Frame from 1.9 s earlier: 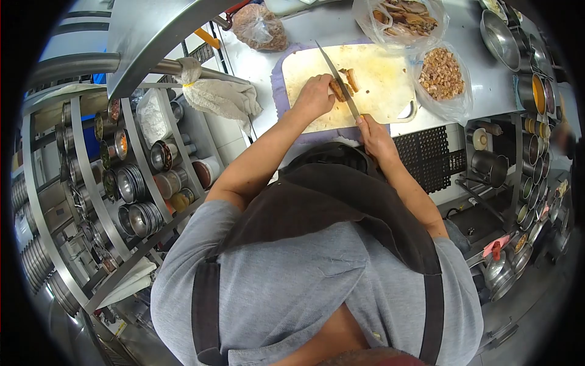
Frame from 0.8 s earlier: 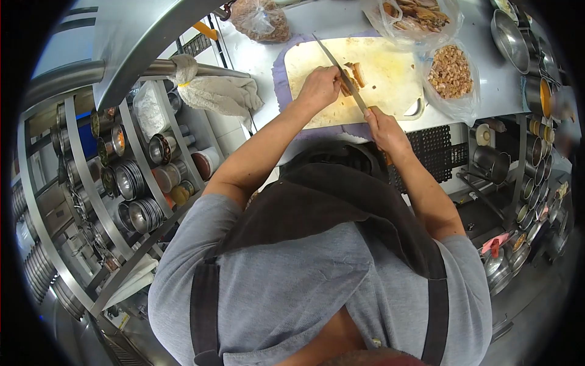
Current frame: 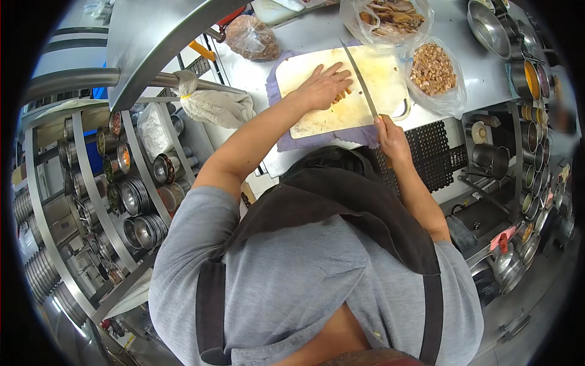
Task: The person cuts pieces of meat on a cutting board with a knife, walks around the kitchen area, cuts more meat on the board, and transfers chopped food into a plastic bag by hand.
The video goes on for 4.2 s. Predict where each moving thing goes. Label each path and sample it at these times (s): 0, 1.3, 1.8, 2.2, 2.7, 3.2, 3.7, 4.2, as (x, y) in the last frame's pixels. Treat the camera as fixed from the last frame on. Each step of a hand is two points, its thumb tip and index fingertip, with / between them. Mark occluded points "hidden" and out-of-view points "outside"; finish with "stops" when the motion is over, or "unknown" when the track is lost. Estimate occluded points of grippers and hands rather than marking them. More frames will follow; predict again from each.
orange-handled kitchen knife: (366, 92) (355, 97) (342, 80) (346, 77) (335, 78) (346, 96) (331, 78) (339, 94)
left hand: (331, 90)/(347, 78) (341, 94)/(338, 82) (341, 93)/(340, 85) (340, 94)/(336, 84) (338, 94)/(336, 86) (333, 98)/(330, 87) (334, 95)/(331, 86) (331, 96)/(328, 90)
right hand: (378, 116)/(378, 118) (371, 117)/(371, 118) (356, 97)/(358, 102) (361, 96)/(361, 98) (348, 94)/(352, 97) (363, 113)/(366, 116) (348, 95)/(350, 96) (352, 109)/(355, 111)

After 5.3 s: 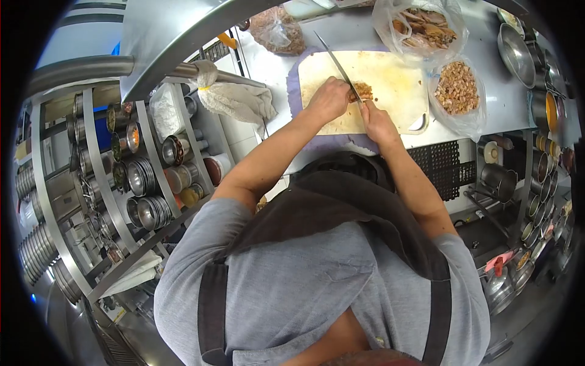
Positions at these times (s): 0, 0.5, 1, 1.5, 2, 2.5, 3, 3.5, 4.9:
orange-handled kitchen knife: (350, 84) (362, 98) (359, 104) (345, 81) (348, 84) (347, 80) (352, 88) (358, 100) (359, 107)
white cutting board: (364, 92) (364, 92) (364, 92) (364, 92) (364, 92) (364, 92) (367, 96) (370, 103) (369, 105)
purple cloth: (293, 92) (293, 92) (293, 92) (293, 92) (293, 92) (293, 92) (293, 92) (293, 92) (303, 129)
left hand: (347, 90)/(346, 91) (346, 97)/(347, 90) (343, 92)/(343, 91) (337, 82)/(337, 80) (340, 83)/(340, 84) (327, 72)/(330, 67) (316, 64)/(317, 54) (315, 81)/(317, 71) (305, 160)/(305, 159)
right hand: (362, 102)/(365, 105) (375, 119)/(376, 122) (373, 122)/(376, 127) (357, 98)/(361, 101) (360, 102)/(363, 106) (360, 98)/(363, 101) (365, 108)/(367, 111) (371, 123)/(374, 124) (365, 127)/(370, 128)

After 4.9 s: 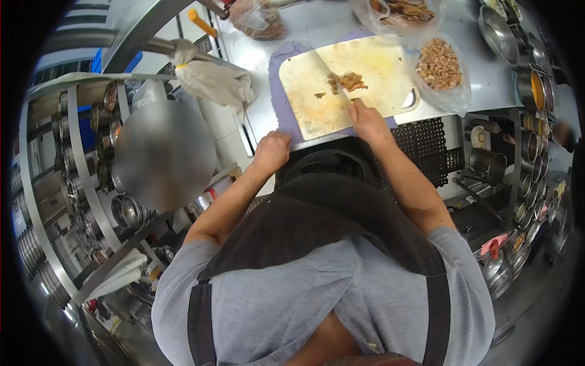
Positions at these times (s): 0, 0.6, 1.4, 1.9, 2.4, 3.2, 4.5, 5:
orange-handled kitchen knife: (339, 86) (327, 83) (331, 87) stops
purple cloth: (282, 106) (288, 123) (284, 112) (280, 101) (284, 109) (283, 111) (278, 100) (278, 100)
left hand: (286, 142)/(286, 141) (304, 97)/(303, 90) (280, 106)/(280, 97) (300, 140)/(302, 137) (314, 144)/(317, 144) (307, 132)/(307, 135) (277, 129)/(273, 118) (265, 130)/(262, 119)
right hand: (346, 104)/(352, 106) (353, 117)/(357, 109) (406, 120)/(404, 126) (398, 125)/(401, 129) (396, 127)/(397, 126) (389, 123)/(392, 126) (419, 95)/(421, 96) (444, 84)/(443, 74)

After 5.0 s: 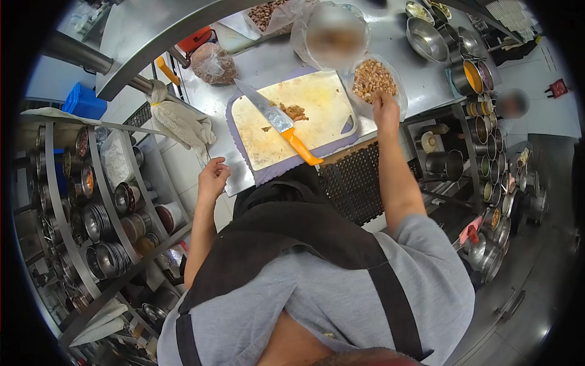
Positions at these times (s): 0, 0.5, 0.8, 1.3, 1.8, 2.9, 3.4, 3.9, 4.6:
orange-handled kitchen knife: (279, 121) (279, 121) (279, 121) (279, 121) (279, 121) (335, 131) (332, 142) (322, 144) (312, 153)
left hand: (228, 167)/(224, 157) (230, 155)/(227, 145) (233, 151)/(231, 140) (235, 151)/(235, 140) (234, 156)/(233, 145) (232, 154)/(232, 144) (234, 155)/(233, 145) (267, 122)/(262, 109) (288, 119)/(288, 107)
right hand: (378, 96)/(377, 88) (354, 115)/(357, 117) (353, 124)/(358, 115) (286, 121)/(288, 109) (214, 321)/(212, 309) (327, 152)/(338, 145) (327, 164)/(337, 154) (318, 169)/(325, 161) (307, 173)/(317, 161)

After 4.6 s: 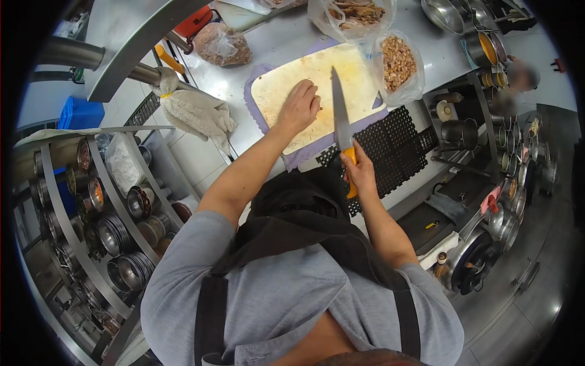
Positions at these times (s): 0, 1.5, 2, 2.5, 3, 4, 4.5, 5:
orange-handled kitchen knife: (344, 131) (450, 108) (448, 113) (441, 104) (438, 110) (330, 110) (327, 110) (332, 108)
browned meat strips: (311, 99) (406, 56) hidden hidden hidden hidden hidden hidden
flat slice of cooked meat: hidden hidden hidden hidden (350, 2) (293, 99) (304, 95) (307, 92)
left hand: (318, 97)/(316, 83) (403, 64)/(404, 53) (340, 24)/(338, 24) outside outside (294, 100)/(291, 96) (298, 89)/(296, 81) (300, 87)/(301, 81)
right hand: (343, 153)/(350, 139) (445, 132)/(447, 117) (447, 139)/(449, 124) (444, 130)/(446, 113) (440, 139)/(442, 122) (343, 135)/(344, 119) (340, 127)/(340, 121) (345, 125)/(344, 124)

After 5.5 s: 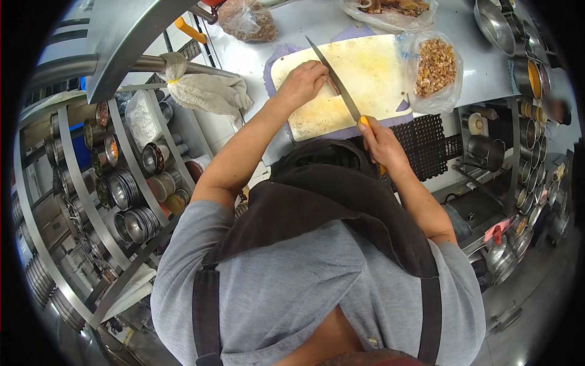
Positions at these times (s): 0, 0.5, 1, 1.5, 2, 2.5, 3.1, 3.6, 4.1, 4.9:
orange-handled kitchen knife: (351, 104) (344, 94) (332, 85) (349, 102) (337, 80) (336, 79) (343, 91) (332, 73) (343, 89) (337, 82)
flat slice of cooked meat: (330, 83) (328, 83) (323, 74) (329, 75) (329, 75) (329, 75) (331, 73) (325, 65) (327, 79) (329, 82)
left hand: (326, 76)/(326, 70) (325, 75)/(326, 70) (317, 71)/(318, 64) (324, 69)/(325, 62) (324, 69)/(325, 62) (325, 70)/(327, 62) (320, 67)/(320, 63) (318, 65)/(317, 58) (329, 79)/(327, 72) (324, 81)/(325, 70)
right hand: (360, 123)/(361, 122) (353, 112)/(354, 113) (342, 101)/(344, 99) (356, 119)/(358, 123) (346, 96)/(348, 98) (344, 95)/(347, 97) (351, 106)/(354, 108) (338, 90)/(343, 90) (351, 105)/(356, 104) (346, 96)/(349, 98)

